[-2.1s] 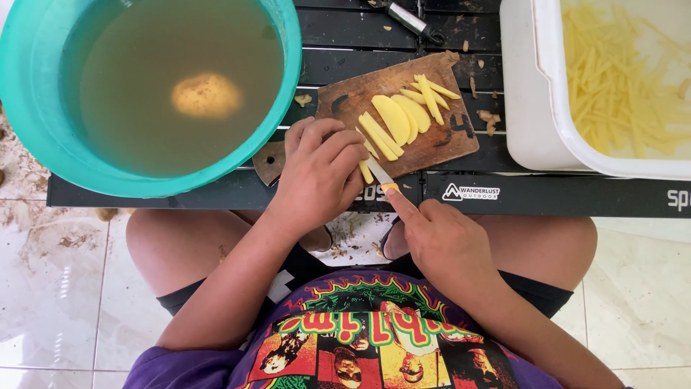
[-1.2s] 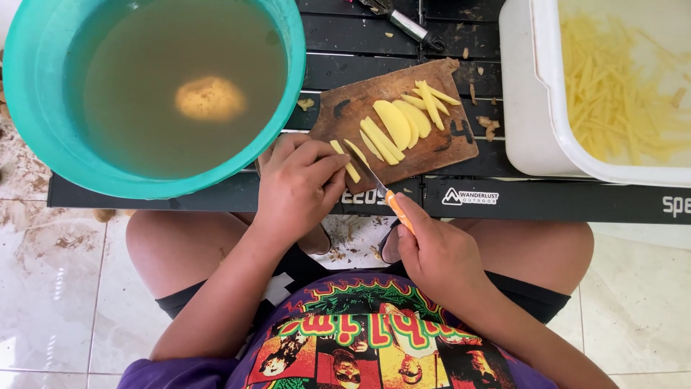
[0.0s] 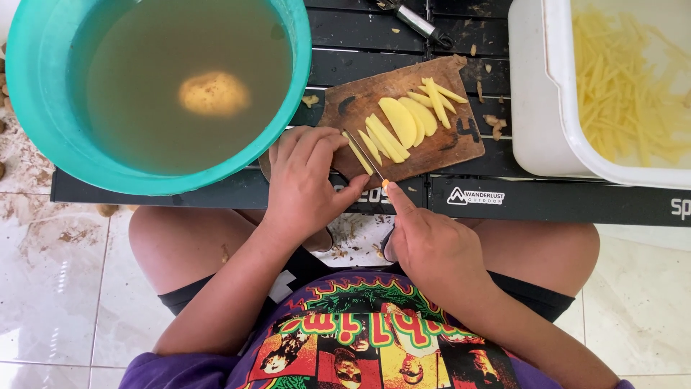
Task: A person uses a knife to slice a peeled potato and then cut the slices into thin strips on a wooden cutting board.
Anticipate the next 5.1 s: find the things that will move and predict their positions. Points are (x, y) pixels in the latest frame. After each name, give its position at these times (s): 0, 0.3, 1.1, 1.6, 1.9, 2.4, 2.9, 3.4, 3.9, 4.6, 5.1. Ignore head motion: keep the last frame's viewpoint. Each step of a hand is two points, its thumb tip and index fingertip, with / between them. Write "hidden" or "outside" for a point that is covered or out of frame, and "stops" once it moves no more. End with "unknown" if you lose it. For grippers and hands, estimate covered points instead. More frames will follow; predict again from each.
orange-handled knife: (384, 183) (384, 183) (383, 183) (390, 181) (390, 183) (425, 173) (423, 181) (430, 182) (427, 177) (468, 161) (475, 144)
small bunch of tapered potato strips: (361, 157) (361, 158) (361, 159) (367, 151) (366, 158) (370, 151) (369, 150) (366, 150) (369, 146) (424, 112) (454, 99)
left hand: (362, 171)/(347, 143) (362, 175)/(348, 132) (360, 175)/(349, 139) (361, 178)/(352, 150) (362, 178)/(360, 154) (365, 179)/(369, 153) (379, 193)/(377, 145) (363, 172)/(358, 163) (362, 167)/(365, 152) (353, 159)/(356, 154) (356, 145)/(366, 140)
right hand: (403, 221)/(389, 187) (401, 221)/(388, 186) (397, 226)/(384, 188) (400, 223)/(399, 182) (400, 223)/(398, 183) (439, 212)/(440, 170) (449, 218)/(443, 190) (460, 214)/(452, 189) (461, 198)/(446, 181) (499, 191)/(489, 166) (490, 185)/(495, 156)

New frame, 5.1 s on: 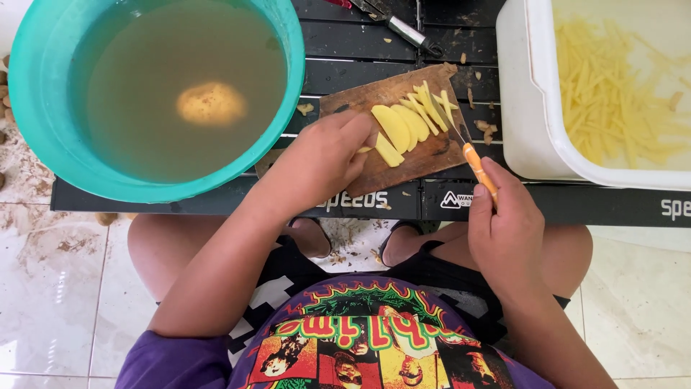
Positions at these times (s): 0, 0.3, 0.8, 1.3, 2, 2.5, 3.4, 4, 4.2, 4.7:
orange-handled knife: (468, 149) (463, 147) (462, 148) (468, 154) (480, 152) (465, 162) (404, 183) (406, 182) (403, 178) (395, 177)
left hand: (352, 151)/(361, 146) (398, 111)/(412, 105) (429, 97)/(443, 94) (391, 72)/(395, 88) (414, 88)/(420, 93) (364, 144)/(369, 140) (372, 175)/(354, 139) (379, 176)/(349, 135) (380, 174)/(349, 136) (373, 180)/(352, 131)
right hand: (483, 189)/(487, 161) (478, 189)/(481, 162) (473, 189)/(473, 163) (480, 197)/(481, 171) (492, 199)/(500, 172) (483, 203)/(486, 179) (421, 224)/(421, 196) (425, 221)/(423, 190) (420, 214)/(415, 186) (415, 215)/(406, 188)

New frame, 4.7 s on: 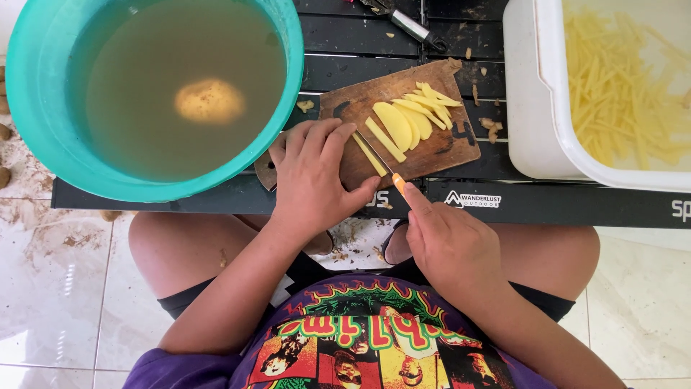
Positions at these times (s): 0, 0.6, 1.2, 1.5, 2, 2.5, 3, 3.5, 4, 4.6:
orange-handled knife: (395, 176) (395, 177) (387, 185) (391, 183) (394, 185) (388, 193) (396, 195) (434, 180) (446, 168) (479, 143)
thick potato stick, split lengthwise: (370, 155) (370, 157) (368, 155) (368, 155) (366, 158) (367, 158) (368, 164) (366, 158) (388, 135) (427, 110)
left hand: (373, 179)/(352, 129) (363, 175)/(356, 131) (366, 181)/(362, 152) (369, 177)/(359, 148) (373, 181)/(358, 152) (379, 192)/(364, 146) (375, 189)/(359, 134) (362, 178)/(354, 172) (360, 180)/(355, 145) (371, 186)/(365, 146)
right hand: (416, 215)/(406, 188) (417, 216)/(407, 190) (410, 223)/(396, 195) (407, 223)/(399, 190) (408, 223)/(409, 190) (411, 226)/(398, 200) (414, 232)/(413, 199) (470, 196)/(460, 180) (482, 188)/(472, 170) (498, 177)/(506, 158)

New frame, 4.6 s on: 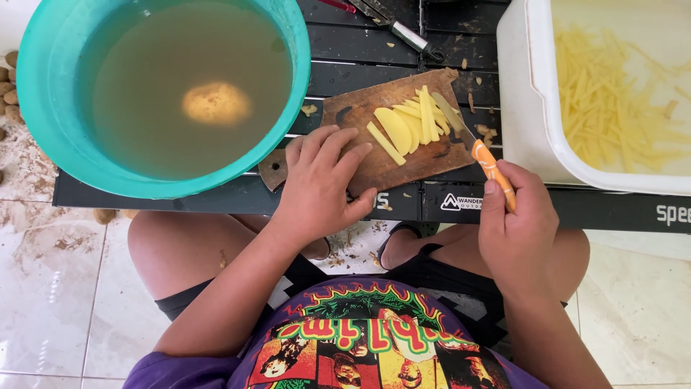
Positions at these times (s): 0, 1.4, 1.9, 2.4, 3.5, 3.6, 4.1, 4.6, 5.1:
orange-handled knife: (477, 147) (419, 196) (409, 183) (402, 174) (402, 182) (402, 181) (401, 184) (404, 190) (399, 173)
thick potato stick, split lengthwise: (385, 144) (366, 149) (377, 154) (376, 155) (378, 160) (377, 159) (376, 159) (381, 163) (377, 154)
left hand: (373, 187)/(368, 149) (364, 173)/(354, 158) (368, 174)/(365, 150) (366, 174)/(361, 146) (365, 172)/(367, 136) (365, 172)/(366, 134) (365, 169)/(360, 144) (364, 173)/(360, 143) (367, 175)/(359, 136)
right hand: (495, 179)/(503, 162) (450, 221)/(452, 201) (430, 217)/(434, 194) (421, 209)/(417, 188) (416, 218)/(413, 196) (415, 218)/(414, 195) (415, 222)/(412, 198) (418, 229)/(413, 204) (407, 211)/(407, 182)

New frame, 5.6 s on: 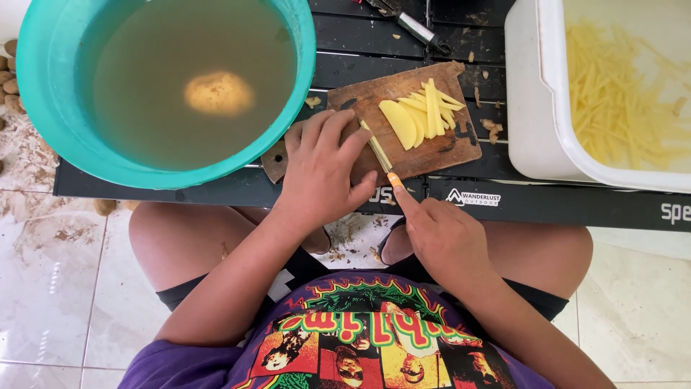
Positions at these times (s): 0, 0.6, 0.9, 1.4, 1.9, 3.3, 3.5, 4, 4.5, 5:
orange-handled knife: (392, 176) (409, 169) (405, 170) (409, 171) (450, 176) (486, 151) (486, 151) (505, 158) (512, 164) (512, 165)
thick potato stick, split lengthwise: (377, 148) (386, 142) (382, 149) (381, 163) (375, 156) (445, 98) (442, 101) hidden hidden hidden
pile of thin potato strips: (437, 106) (437, 106) (437, 106) (437, 106) (437, 106) (437, 106) (437, 106) (441, 114) (447, 114) (452, 117)
left hand: (371, 174)/(365, 134) (374, 175)/(364, 121) (370, 165)/(379, 138) (364, 156)/(375, 152) (365, 161)/(362, 168) (376, 175)/(380, 146) (385, 158)/(388, 133) (416, 108)/(429, 97) (423, 111)/(433, 101) (424, 115)/(425, 107)
right hand: (411, 217)/(396, 190) (418, 208)/(426, 175) (425, 206)/(427, 175) (434, 206)/(429, 179) (490, 188)/(478, 178) (509, 193)/(512, 172) (508, 195)/(509, 175) (524, 204)/(533, 182) (528, 210)/(537, 190) (528, 211)/(535, 191)

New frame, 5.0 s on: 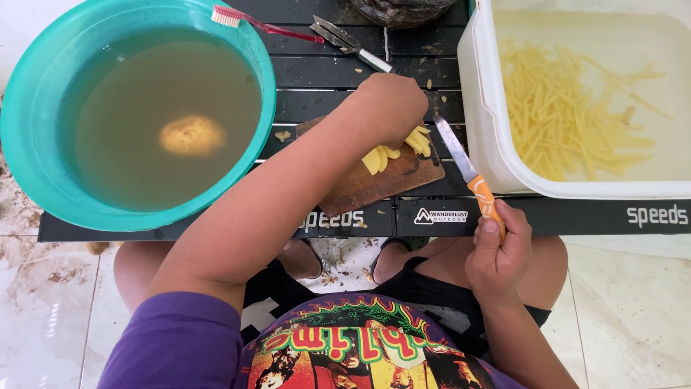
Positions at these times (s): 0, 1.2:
left hand: (390, 138)/(390, 131) (400, 141)/(405, 126)

